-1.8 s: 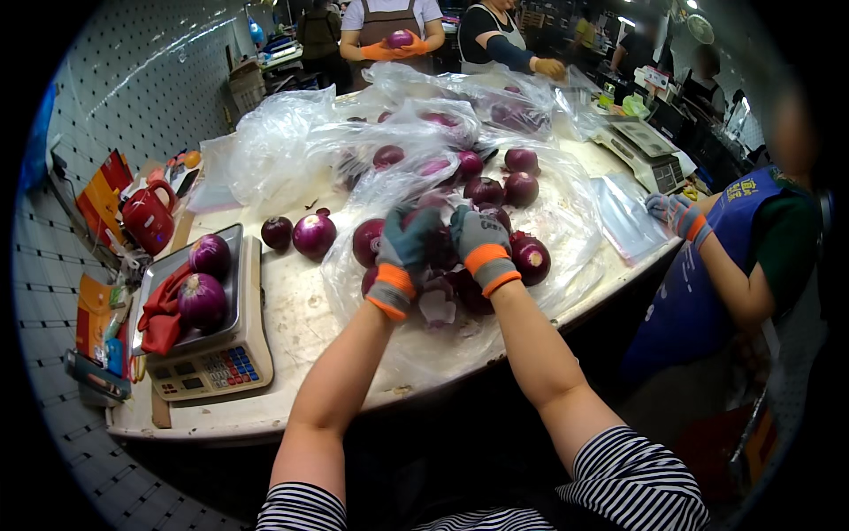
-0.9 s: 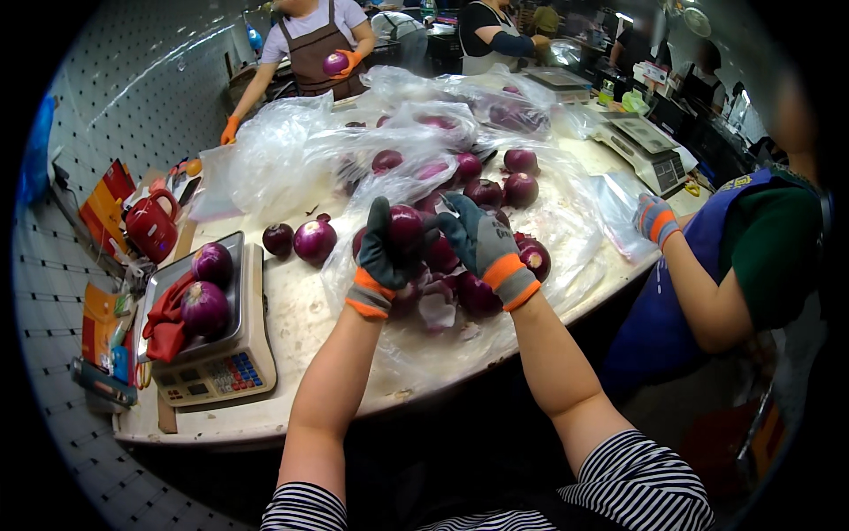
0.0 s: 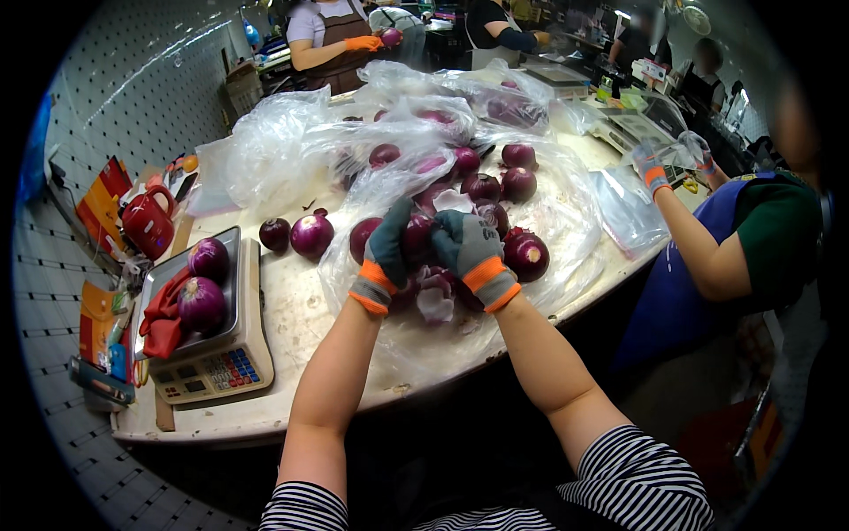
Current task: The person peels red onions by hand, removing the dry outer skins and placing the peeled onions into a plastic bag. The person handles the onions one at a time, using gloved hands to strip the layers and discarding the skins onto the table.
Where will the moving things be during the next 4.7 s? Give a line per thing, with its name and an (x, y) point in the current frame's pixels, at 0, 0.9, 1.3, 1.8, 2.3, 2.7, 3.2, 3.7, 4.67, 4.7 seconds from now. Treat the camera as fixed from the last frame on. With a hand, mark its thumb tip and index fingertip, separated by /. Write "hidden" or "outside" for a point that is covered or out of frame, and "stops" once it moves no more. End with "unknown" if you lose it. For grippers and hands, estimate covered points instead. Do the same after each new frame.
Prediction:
small red onion: (419, 236) (420, 229) (413, 226) (408, 238) (458, 219) (585, 217) (568, 194) stops
paring knife with wooden handle: hidden hidden hidden (495, 251) (542, 246) (568, 243) hidden hidden hidden hidden
pale curved piece of onion peel: (452, 203) (452, 203) (452, 203) (452, 203) (452, 203) (452, 203) (452, 203) (471, 234) hidden hidden
left hand: (402, 202)/(422, 211) (419, 221)/(421, 213) (417, 220)/(419, 205) (411, 224)/(421, 219) (430, 199)/(467, 208) (380, 185)/(397, 182) (390, 246)/(386, 227) (430, 292)/(412, 265) (383, 237)/(371, 220) (367, 228)/(354, 213)
right hand: (437, 225)/(439, 222) (441, 241)/(436, 201) (457, 219)/(468, 212) (452, 243)/(465, 228) (448, 242)/(454, 194) (599, 205)/(580, 212) (467, 209)/(469, 180) (480, 229)/(487, 234) (469, 235)/(470, 222) (467, 242)/(466, 229)

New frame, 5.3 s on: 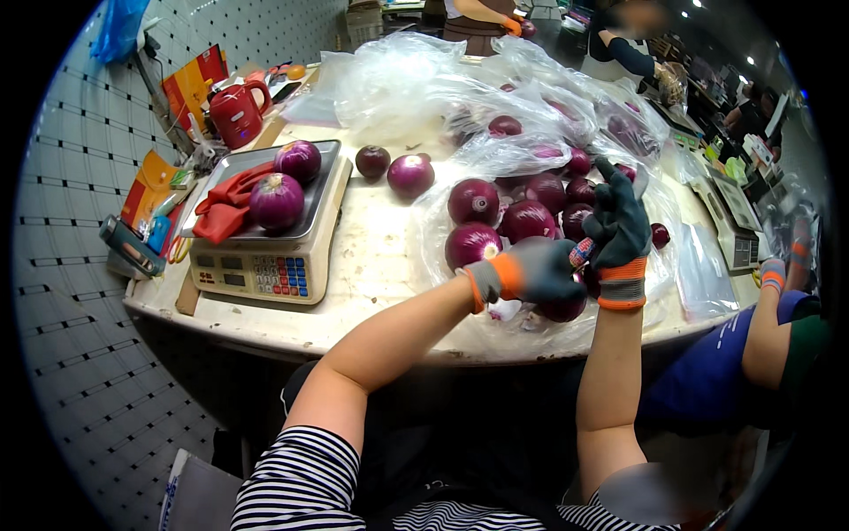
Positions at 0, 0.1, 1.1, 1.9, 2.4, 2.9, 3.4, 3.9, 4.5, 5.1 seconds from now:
large red onion: (410, 177) (410, 177) (399, 163) (526, 206) (500, 184) (502, 186) (506, 191) (503, 199) (526, 211) (520, 204)
paring knife with wooden handle: (589, 242) (587, 212) hidden (569, 214) (558, 212) (547, 211) (536, 209) hidden hidden hidden
left hand: (583, 296)/(577, 267) (574, 260)/(564, 251) (416, 163)/(400, 140) (512, 183)/(541, 192) (475, 159)/(488, 160) (496, 173)/(493, 162) (503, 180)/(486, 168) (501, 180)/(493, 178) (526, 202)/(521, 191) (496, 177)/(522, 184)
right hand: (620, 178)/(602, 166) (601, 182)/(583, 172) (576, 200)/(563, 188) (556, 197)/(538, 194) (546, 220)/(546, 195) (537, 225)/(545, 197) (536, 217)/(542, 206) (540, 208)/(545, 208) (551, 198)/(553, 205) (554, 227)/(552, 196)

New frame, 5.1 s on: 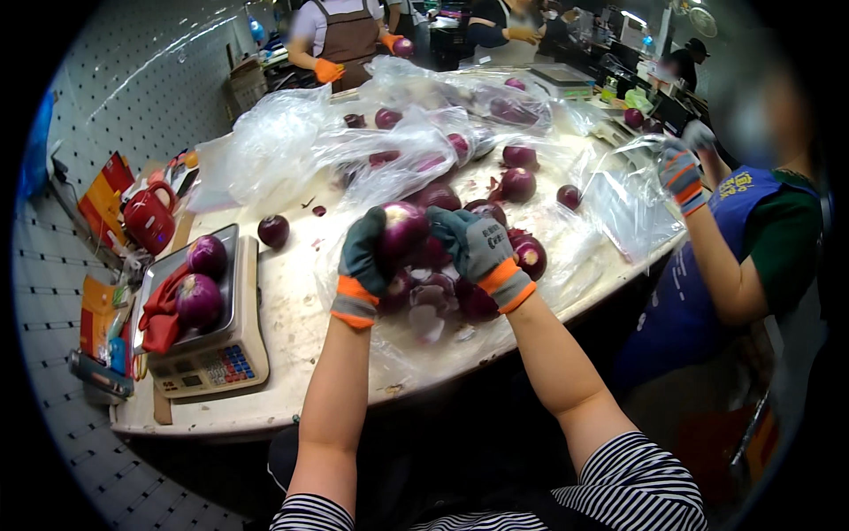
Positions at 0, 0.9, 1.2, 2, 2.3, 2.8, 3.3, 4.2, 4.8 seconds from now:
large red onion: (401, 231) (399, 244) (416, 243) (395, 237) (384, 233) (388, 235) (390, 236) (409, 244) (414, 235)
paring knife with wooden handle: hidden (468, 246) hidden hidden hidden (463, 248) (465, 247) (454, 190) (468, 192)
left hand: (372, 214)/(401, 209) (383, 226)/(406, 221) (407, 244)/(408, 224) (382, 233)/(390, 221) (371, 230)/(381, 215) (379, 231)/(382, 215) (385, 233)/(375, 214) (390, 238)/(397, 219) (391, 236)/(403, 204)
right hand: (446, 237)/(431, 210) (437, 245)/(432, 215) (442, 217)/(451, 221) (434, 213)/(443, 202) (439, 243)/(423, 211) (433, 241)/(424, 212) (436, 239)/(426, 214) (448, 200)/(447, 200) (441, 199)/(433, 188)

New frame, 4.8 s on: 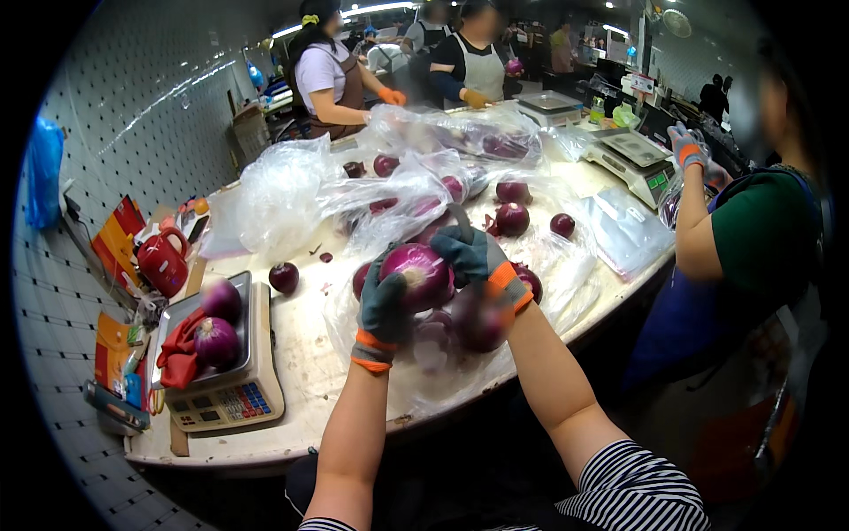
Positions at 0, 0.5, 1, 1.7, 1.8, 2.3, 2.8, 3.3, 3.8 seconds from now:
large red onion: (417, 276) (412, 264) (422, 281) (379, 262) (377, 263) (395, 268) (425, 275) (402, 273) (406, 283)
paring knife with wooden handle: (464, 232) (465, 247) (465, 250) (448, 286) (445, 286) (454, 277) (463, 268) (472, 258) (472, 260)
left hand: (395, 278)/(405, 248) (406, 265)/(395, 233) (400, 259)/(430, 258) (350, 252)/(376, 243) (346, 253)/(374, 243) (366, 258)/(393, 245) (397, 265)/(415, 256) (386, 261)/(407, 246) (376, 260)/(411, 256)
right hand: (439, 241)/(432, 231) (439, 274)/(433, 246) (442, 237)/(438, 248) (411, 285)/(412, 244) (411, 288)/(408, 245) (431, 272)/(427, 234) (442, 244)/(440, 238) (444, 265)/(426, 246) (441, 270)/(428, 258)

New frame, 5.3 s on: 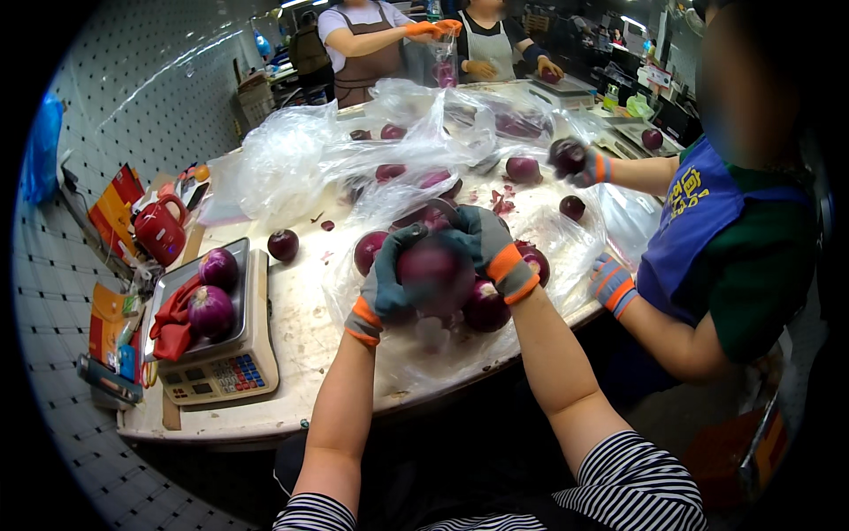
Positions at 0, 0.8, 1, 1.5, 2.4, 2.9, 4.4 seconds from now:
large red onion: (431, 265) (414, 233) (404, 244) (407, 243) (406, 238) stops
left hand: (434, 290)/(419, 228) (429, 247)/(398, 212) (428, 260)/(387, 222) (436, 268)/(389, 209) (378, 234)/(407, 220) (391, 243)/(401, 218) (383, 241)/(411, 228)
right hand: (439, 233)/(439, 228) (444, 244)/(441, 231) (434, 246)/(421, 229) (439, 259)/(414, 228) (420, 244)/(415, 228) (433, 246)/(418, 212) (424, 237)/(419, 222)

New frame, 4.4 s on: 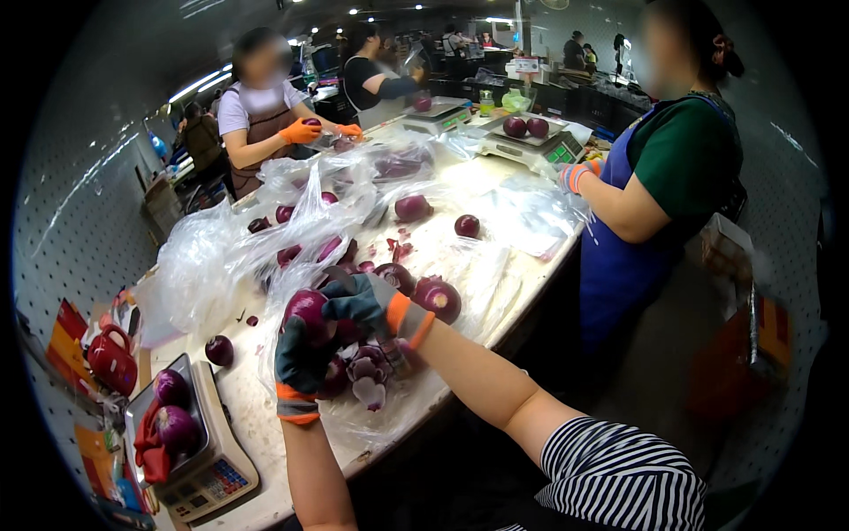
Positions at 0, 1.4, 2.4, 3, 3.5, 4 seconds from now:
large red onion: (309, 316) (306, 324) (309, 319) (308, 317) (317, 317) (327, 316)
left hand: (292, 326)/(316, 304) (292, 328)/(313, 305) (286, 326)/(311, 303) (288, 327)/(310, 302) (299, 328)/(316, 306) (327, 328)/(313, 309)
right hand: (326, 311)/(320, 298) (335, 303)/(331, 301) (344, 298)/(341, 289) (339, 312)/(329, 291) (345, 305)/(337, 288) (349, 298)/(354, 301)

